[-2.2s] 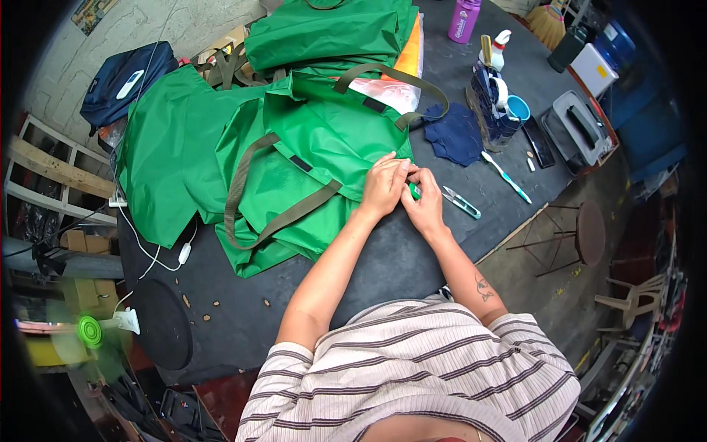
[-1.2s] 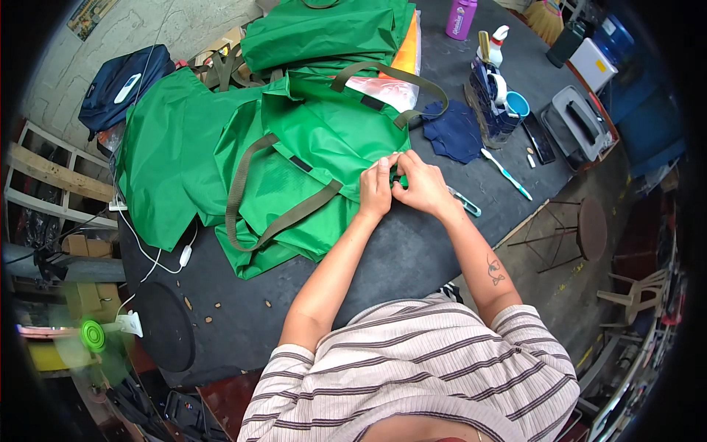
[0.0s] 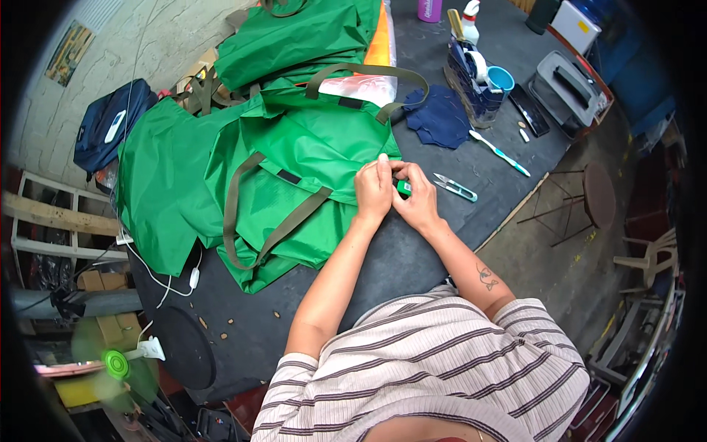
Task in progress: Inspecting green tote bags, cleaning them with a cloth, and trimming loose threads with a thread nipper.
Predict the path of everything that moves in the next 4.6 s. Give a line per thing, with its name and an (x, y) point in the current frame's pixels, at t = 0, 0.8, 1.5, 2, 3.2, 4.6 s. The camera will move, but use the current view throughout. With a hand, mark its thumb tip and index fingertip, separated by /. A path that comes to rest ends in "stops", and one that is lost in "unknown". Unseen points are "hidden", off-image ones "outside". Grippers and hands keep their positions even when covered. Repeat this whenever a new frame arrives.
green lighter: (403, 188) (395, 176) (397, 178) (396, 178) (397, 195) (409, 146)
left hand: (387, 157)/(401, 167) (359, 144)/(385, 151) (370, 146)/(390, 154) (370, 147)/(390, 155) (356, 172)/(384, 159) (389, 115)/(399, 124)
right hand: (390, 186)/(403, 176) (381, 178)/(392, 169) (385, 178)/(396, 170) (385, 178)/(396, 169) (386, 196)/(397, 188) (399, 143)/(409, 138)

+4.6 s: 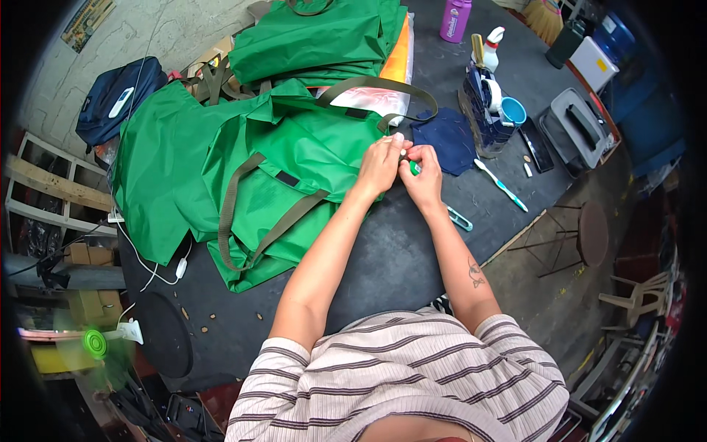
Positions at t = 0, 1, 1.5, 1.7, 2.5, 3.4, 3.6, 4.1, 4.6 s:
green tote bag with olive handles: (302, 175) (306, 183) (307, 182) (304, 182) (329, 194) (326, 194) (324, 195) (322, 196) (329, 204)
green lighter: (413, 167) (417, 169) (426, 174) (430, 176) (442, 183) (347, 158) (342, 161) (341, 164) (424, 153)
left hand: (398, 133)/(405, 143) (389, 228)/(391, 190) (303, 159)/(321, 155) (271, 136)/(286, 132) (328, 121)/(337, 129) (315, 135)/(331, 132) (311, 139)/(328, 135) (313, 139)/(330, 136) (300, 151)/(292, 142)
right hand: (403, 162)/(414, 158) (409, 141)/(420, 130) (326, 108)/(324, 104) (365, 125)/(358, 123) (438, 185)/(449, 172) (335, 158)/(347, 149) (332, 163)/(344, 152) (332, 167)/(344, 158) (410, 147)/(422, 146)

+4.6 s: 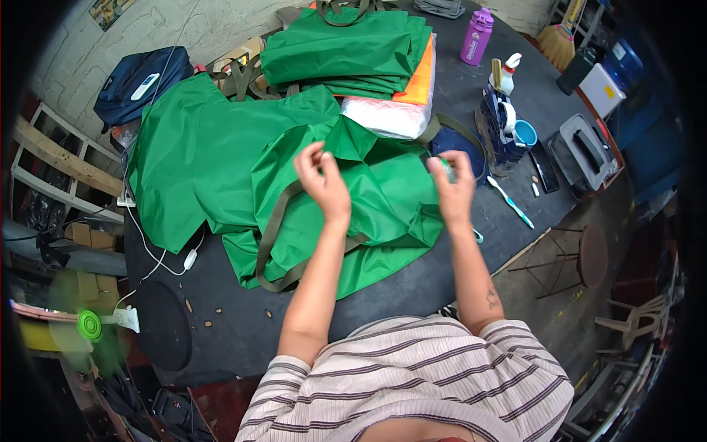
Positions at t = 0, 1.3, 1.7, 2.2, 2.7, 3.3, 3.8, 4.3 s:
green lighter: (445, 166) (493, 219) stops
teal thread nipper: (476, 234) (403, 142) (397, 139) (398, 132) (395, 149) (390, 147) (388, 139) (383, 152)
left hand: (328, 154)/(321, 144) (367, 141)/(364, 122) (371, 144)/(363, 119) (366, 139)/(365, 117) (369, 139)/(370, 135) (370, 141)/(371, 136) (356, 135)/(359, 124) (350, 161)/(358, 154)
right hand: (432, 160)/(442, 160) (391, 149)/(397, 134) (387, 146)/(391, 135) (389, 141)/(397, 124) (386, 157)/(395, 144) (390, 153)/(392, 144) (387, 145)/(398, 126) (379, 153)/(386, 139)

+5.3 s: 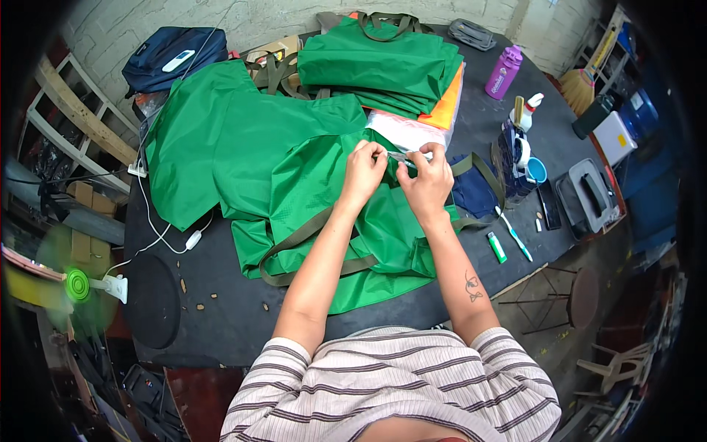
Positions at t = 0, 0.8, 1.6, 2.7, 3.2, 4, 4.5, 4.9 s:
green tote bag with olive handles: (359, 221) (359, 222) (359, 223) (349, 224) (363, 83) (407, 122) (335, 119) (336, 115)
teal thread nipper: (405, 160) (398, 163) (410, 167) (511, 235) stops
left hand: (385, 154)/(382, 155) (376, 150)/(378, 145) (377, 149)/(379, 144) (293, 345)/(321, 313) (236, 146)/(225, 140) (332, 1)/outside outside outside
right hand: (404, 167)/(413, 159) (388, 164)/(398, 157) (395, 161)/(398, 158) (314, 152)/(314, 139) outside outside (447, 69)/(435, 88) (443, 85)/(425, 112)

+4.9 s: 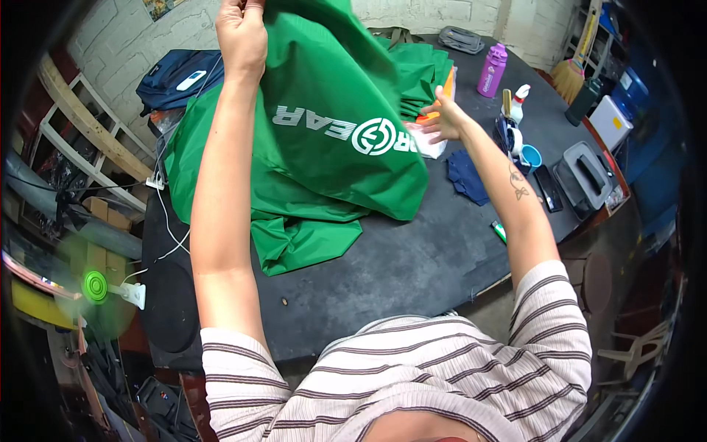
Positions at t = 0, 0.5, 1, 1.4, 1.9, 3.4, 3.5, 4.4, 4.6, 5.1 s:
green tote bag with olive handles: (340, 116) (351, 89) (371, 114) (368, 122) (352, 42) (328, 83) (370, 160) (376, 216) stops
left hand: outside (204, 9)/(244, 24) (252, 44)/(249, 46) (247, 44)/(249, 38) (226, 39)/(234, 26) (161, 141)/(138, 103) (257, 238)/(245, 197) (281, 276)/(283, 275) (279, 277)/(281, 272) (300, 272)/(297, 271)
right hand: (432, 88)/(419, 114) (462, 18)/(450, 26) (470, 45)/(467, 51) (465, 93)/(465, 87) (465, 10)/(446, 4) (502, 41)/(493, 17) (498, 162)/(486, 141) (490, 227)/(487, 231) (490, 225)/(487, 230) (489, 230)/(487, 238)

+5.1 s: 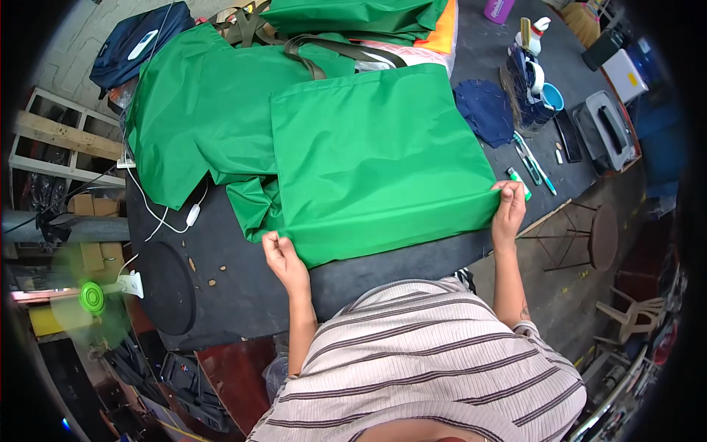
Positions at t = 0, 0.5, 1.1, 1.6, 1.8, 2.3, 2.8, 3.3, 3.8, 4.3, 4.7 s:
green tote bag with olive handles: (376, 166) (379, 170) (376, 174) (377, 182) (383, 185) (392, 192) (378, 177) (379, 173) (374, 173) stops
left hand: (287, 240)/(285, 236) (300, 267)/(283, 254) (279, 247)/(286, 251) (290, 262)/(285, 257) (297, 250)/(284, 244) (277, 251)/(287, 251) (368, 236)/(348, 203) (358, 245)/(329, 214) (392, 238)/(374, 203) unknown
right hand: (509, 184)/(505, 191) (489, 215)/(494, 197) (494, 188)/(492, 195) (479, 230)/(480, 219) (483, 211)/(488, 200) (502, 201)/(505, 194) (469, 187)/(482, 166) (432, 226)/(448, 186) (414, 229)/(419, 190) (404, 119)/(402, 96) (380, 117)/(380, 101)

